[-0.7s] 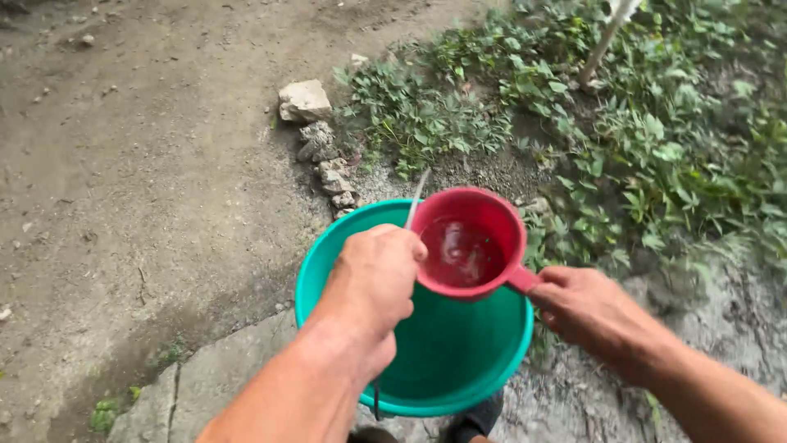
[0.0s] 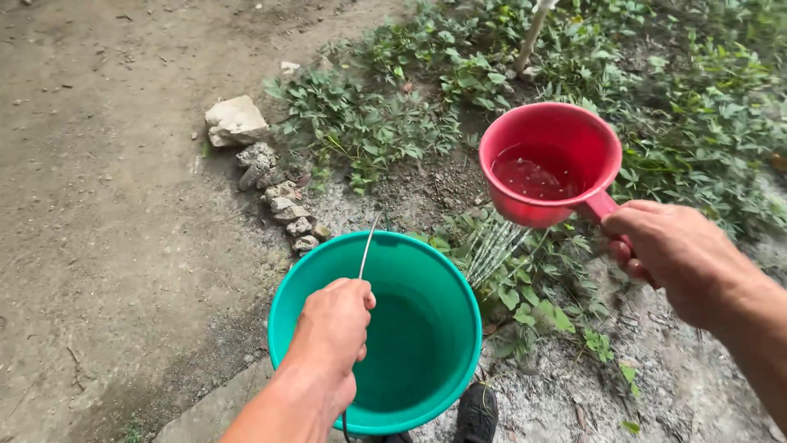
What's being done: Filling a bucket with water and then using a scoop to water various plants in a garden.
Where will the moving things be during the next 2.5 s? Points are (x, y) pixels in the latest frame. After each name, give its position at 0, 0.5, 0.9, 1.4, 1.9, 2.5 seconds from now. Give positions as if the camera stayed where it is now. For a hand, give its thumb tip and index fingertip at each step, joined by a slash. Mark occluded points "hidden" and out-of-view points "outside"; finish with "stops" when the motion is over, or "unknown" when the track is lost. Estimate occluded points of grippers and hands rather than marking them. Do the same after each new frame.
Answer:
teal plastic bucket: (376, 332) (355, 318) (340, 316) (325, 326) (323, 328) (332, 316)
red perforated scoop: (551, 165) (529, 149) (488, 132) (437, 119) (470, 102) (499, 86)
left hand: (368, 298)/(366, 306) (348, 291)/(347, 297) (333, 287)/(335, 303) (319, 300)/(315, 315) (317, 310)/(311, 323) (327, 295)/(324, 307)
right hand: (605, 226)/(607, 236) (580, 206)/(580, 215) (540, 186)/(545, 197) (495, 168)/(495, 178) (520, 145)/(518, 155) (549, 126)/(546, 135)

